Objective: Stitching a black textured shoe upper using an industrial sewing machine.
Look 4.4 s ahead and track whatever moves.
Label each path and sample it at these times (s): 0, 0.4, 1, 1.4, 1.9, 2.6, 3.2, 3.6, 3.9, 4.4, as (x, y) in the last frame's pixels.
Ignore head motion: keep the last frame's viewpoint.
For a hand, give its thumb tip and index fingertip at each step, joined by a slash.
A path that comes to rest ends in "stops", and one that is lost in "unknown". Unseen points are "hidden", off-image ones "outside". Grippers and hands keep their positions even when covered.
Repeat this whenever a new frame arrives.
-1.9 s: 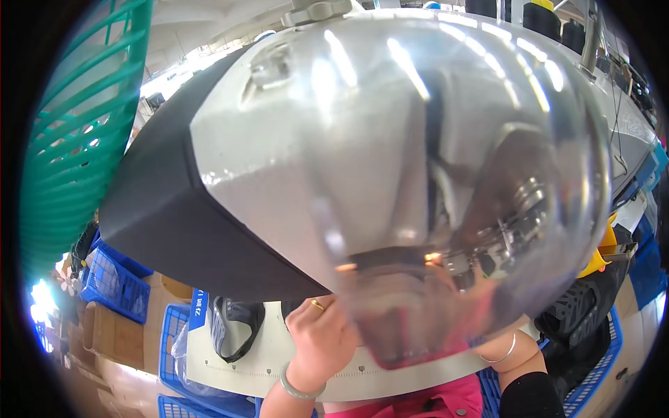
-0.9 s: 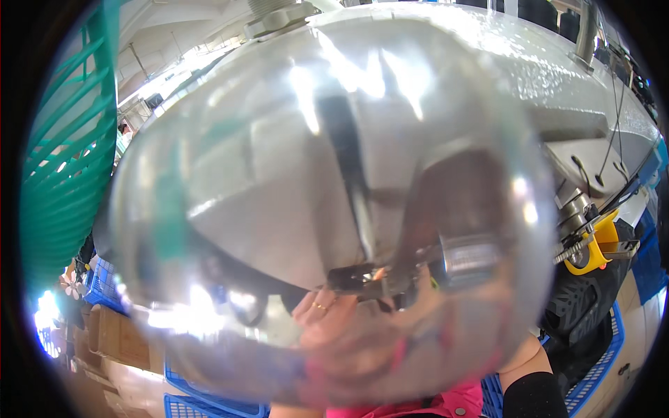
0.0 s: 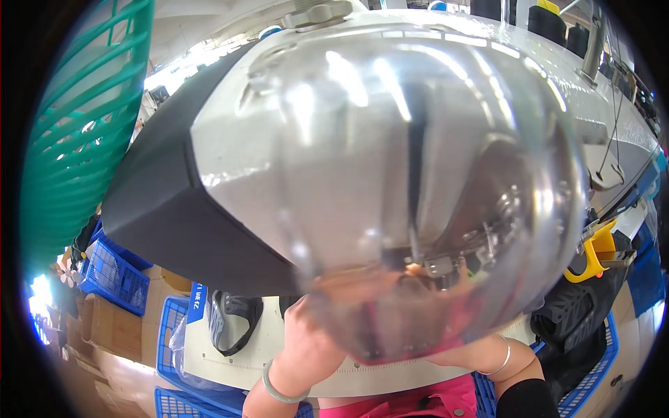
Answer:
black textured shoe upper: hidden hidden hidden hidden hidden (406, 297) hidden hidden hidden (391, 305)
left hand: (352, 314)/(366, 301) (351, 314)/(366, 300) (357, 299)/(355, 293) (345, 302)/(350, 292) (339, 316)/(349, 305) (365, 318)/(372, 306) (357, 312)/(363, 303) (361, 317)/(362, 312) (347, 299)/(349, 298) (362, 307)/(380, 292)
right hand: (407, 335)/(397, 314) (410, 327)/(399, 303) (408, 330)/(398, 302) (408, 337)/(398, 312) (408, 336)/(402, 307) (405, 346)/(393, 331) (402, 332)/(399, 312) (405, 329)/(399, 317) (413, 334)/(401, 319) (416, 336)/(412, 307)

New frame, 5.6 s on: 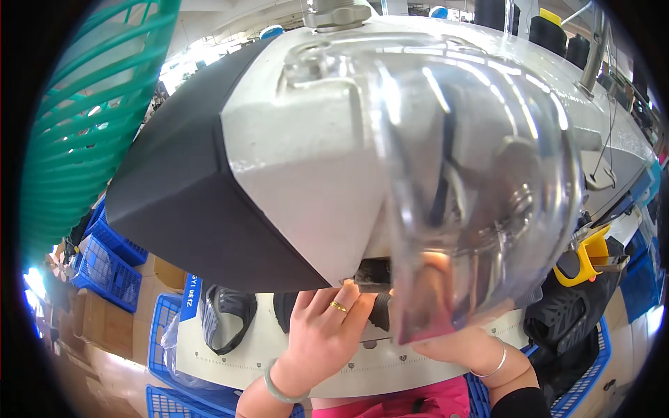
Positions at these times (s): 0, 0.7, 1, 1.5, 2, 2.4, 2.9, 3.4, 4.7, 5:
left hand: (357, 308)/(369, 294) (356, 290)/(359, 292) (351, 287)/(356, 286) (334, 315)/(349, 304) (346, 307)/(361, 294) (349, 299)/(348, 294) (353, 310)/(365, 296) (351, 311)/(360, 297) (346, 306)/(357, 293) (352, 308)/(365, 295)
right hand: (403, 327)/(396, 289) (399, 326)/(377, 294) (392, 312)/(376, 285) (401, 331)/(387, 308) (408, 329)/(398, 312) (409, 327)/(395, 306) (412, 326)/(398, 311) (410, 325)/(396, 306) (399, 324)/(390, 309) (401, 328)/(393, 314)

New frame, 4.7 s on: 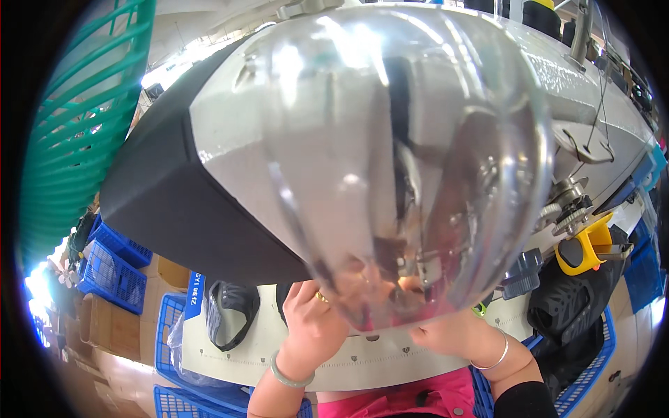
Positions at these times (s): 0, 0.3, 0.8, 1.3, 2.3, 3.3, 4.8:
black textured shoe upper: hidden hidden (380, 299) (396, 304) hidden (437, 321) (407, 328)
left hand: (345, 299)/(355, 286) (351, 301)/(363, 288) (353, 301)/(369, 282) (348, 300)/(362, 287) (341, 309)/(351, 296) (350, 311)/(359, 301) (348, 300)/(359, 287)
right hand: (399, 316)/(390, 301) (402, 320)/(392, 306) (412, 314)/(394, 295) (399, 321)/(397, 303) (410, 304)/(401, 275) (419, 295)/(408, 271) (405, 296)/(399, 283)

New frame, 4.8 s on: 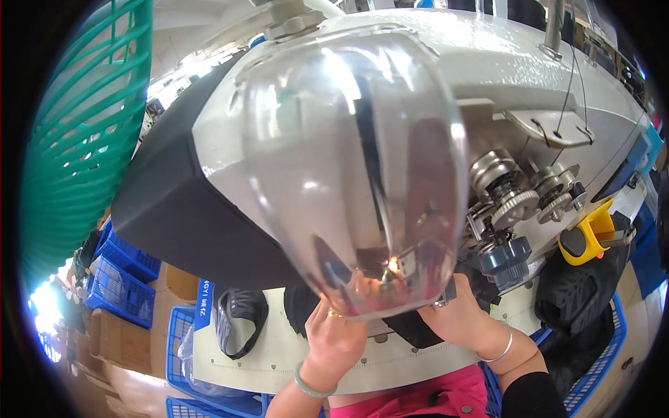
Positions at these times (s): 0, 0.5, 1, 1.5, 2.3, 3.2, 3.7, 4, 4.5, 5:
black textured shoe upper: (414, 328) (415, 328) (417, 335) (406, 331) (392, 318) (391, 317) (392, 314) (390, 305) (386, 305) (385, 308)
left hand: (355, 304)/(365, 290) (348, 299)/(350, 293) (353, 306)/(362, 296) (356, 303)/(368, 291) (356, 301)/(362, 284) (352, 295)/(365, 283) (353, 296)/(363, 282) (346, 297)/(360, 282) (356, 286)/(358, 278) (358, 288)/(362, 280)
right hand: (411, 296)/(404, 284) (415, 292)/(406, 273) (414, 295)/(403, 282) (416, 298)/(401, 267) (411, 304)/(404, 284) (399, 294)/(400, 283) (400, 286)/(401, 277) (405, 290)/(406, 280) (399, 288)/(403, 282) (404, 294)/(407, 289)

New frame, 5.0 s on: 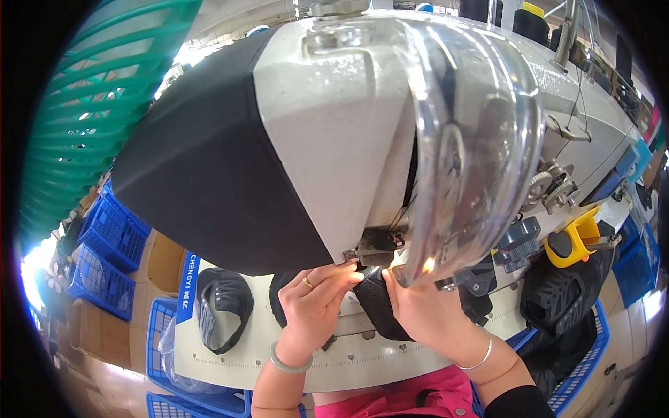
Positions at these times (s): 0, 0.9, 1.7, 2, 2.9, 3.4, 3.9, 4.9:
black textured shoe upper: (377, 303) (383, 301) (399, 298) (402, 294) (381, 279) (383, 279) (377, 274) (303, 286)
left hand: (350, 282)/(355, 274) (341, 287)/(355, 276) (352, 285)/(358, 274) (353, 281)/(362, 277) (357, 278)/(360, 275) (354, 279)/(360, 274) (349, 288)/(360, 276) (354, 291)/(370, 276)
right hand: (395, 290)/(398, 285) (388, 274)/(398, 274) (399, 260)/(409, 262) (401, 257)/(404, 253) (417, 286)/(398, 266) (414, 286)/(414, 277) (420, 271)/(399, 263) (414, 276)/(398, 269)

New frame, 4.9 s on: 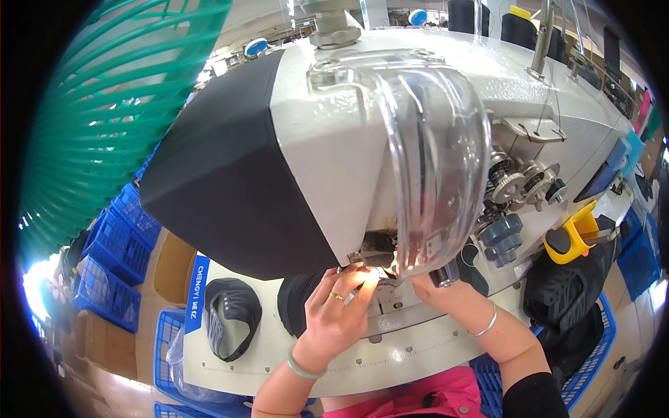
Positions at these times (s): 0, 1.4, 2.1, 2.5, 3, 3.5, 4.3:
black textured shoe upper: (309, 293) (317, 305) (216, 306) outside outside outside outside
left hand: (358, 295)/(373, 280) (333, 272)/(332, 263) (183, 291)/(174, 274) (312, 395)/(303, 391) outside outside (373, 409)/(387, 398)
right hand: (417, 280)/(400, 273) (411, 274)/(408, 266) (396, 330)/(373, 318) (351, 396)/(324, 375) (410, 417)/(375, 405) (411, 408)/(389, 393) outside/(377, 405)

